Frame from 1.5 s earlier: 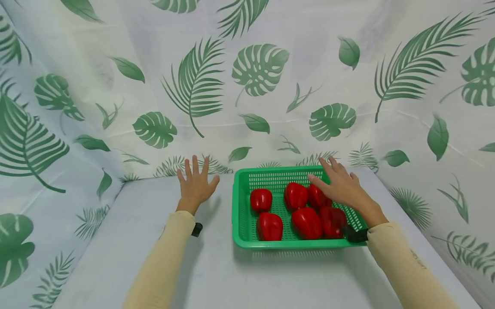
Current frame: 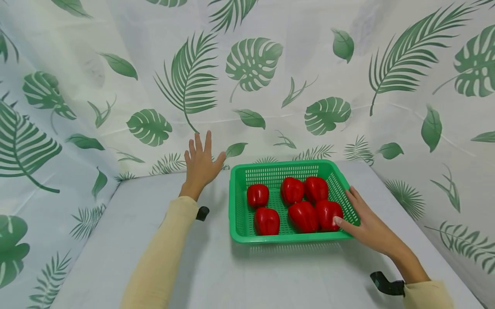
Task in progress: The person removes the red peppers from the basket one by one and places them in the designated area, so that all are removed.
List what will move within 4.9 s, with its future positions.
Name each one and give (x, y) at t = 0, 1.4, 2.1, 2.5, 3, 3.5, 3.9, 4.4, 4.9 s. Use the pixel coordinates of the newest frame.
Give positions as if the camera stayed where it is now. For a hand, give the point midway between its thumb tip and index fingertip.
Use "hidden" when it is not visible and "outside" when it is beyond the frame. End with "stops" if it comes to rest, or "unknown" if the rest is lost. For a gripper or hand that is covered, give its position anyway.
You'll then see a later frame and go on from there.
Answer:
red bell pepper: (258, 196) (258, 196) (258, 196) (260, 195) (263, 194) (265, 192) (263, 184) (252, 172) (225, 169)
left hand: (225, 142) (271, 161) (276, 178) (274, 185) (275, 189) (277, 184) (275, 175) (263, 163) (236, 160)

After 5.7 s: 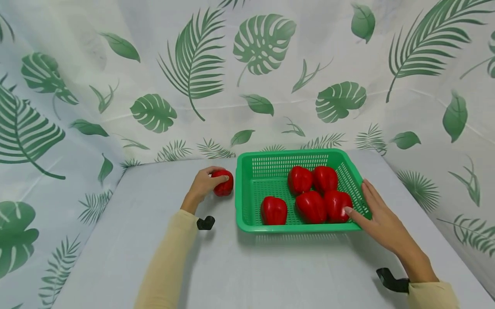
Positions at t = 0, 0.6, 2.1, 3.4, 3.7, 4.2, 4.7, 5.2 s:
red bell pepper: (274, 210) (274, 210) (274, 210) (279, 210) (282, 210) (285, 202) (271, 189) (247, 183)
left hand: (235, 173) (234, 175) (266, 152) (291, 201) (291, 206) (292, 195) (277, 181) (251, 176)

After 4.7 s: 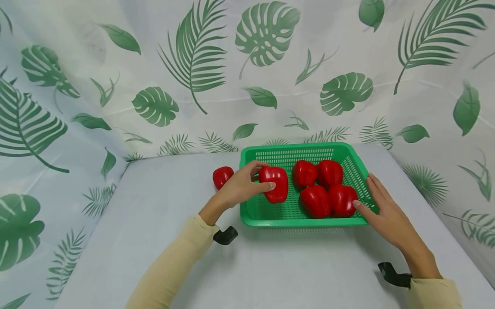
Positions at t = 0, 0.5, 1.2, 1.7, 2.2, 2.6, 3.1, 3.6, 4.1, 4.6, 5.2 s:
red bell pepper: (274, 184) (249, 178) (220, 183) (220, 198) (227, 207) (229, 207) (231, 202) stops
left hand: (279, 176) (253, 171) (224, 177) (225, 192) (232, 198) (232, 198) (222, 177) (244, 140) (275, 135) (297, 142) (314, 155)

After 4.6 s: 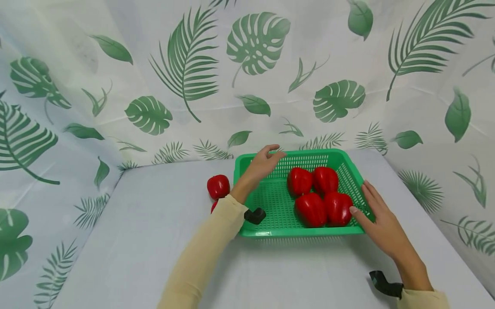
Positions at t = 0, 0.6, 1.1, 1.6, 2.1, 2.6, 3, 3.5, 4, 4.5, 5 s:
red bell pepper: (300, 181) (300, 181) (301, 182) (298, 177) (291, 164) (263, 157) (238, 153) (214, 158) (200, 168) (192, 179) (192, 189)
left hand: (291, 149) (309, 162) (311, 175) (306, 170) (299, 156) (270, 146) (244, 143) (216, 152) (202, 162) (194, 173) (196, 182)

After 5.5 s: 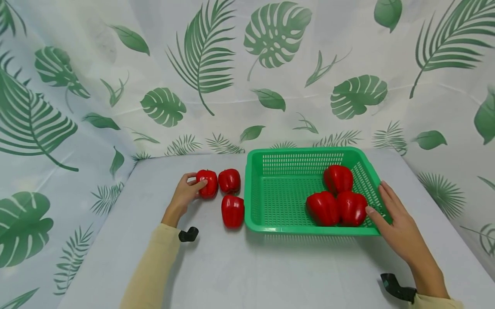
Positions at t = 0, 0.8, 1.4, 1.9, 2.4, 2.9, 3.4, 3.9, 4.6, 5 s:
red bell pepper: (323, 208) (323, 208) (323, 208) (323, 208) (323, 208) (323, 208) (324, 211) (322, 208) (306, 183) (285, 174)
left hand: (210, 177) (206, 143) (249, 122) (286, 131) (325, 159) (339, 195) (336, 206) (335, 201) (318, 175) (294, 164)

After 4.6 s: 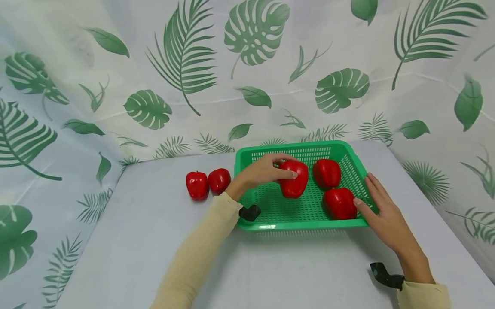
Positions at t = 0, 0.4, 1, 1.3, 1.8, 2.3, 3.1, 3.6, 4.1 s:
red bell pepper: (293, 179) (272, 171) (235, 173) (214, 180) (194, 198) (194, 207) (197, 213) stops
left hand: (305, 170) (280, 161) (243, 162) (220, 169) (199, 187) (201, 196) (204, 202) (200, 196) (177, 159)

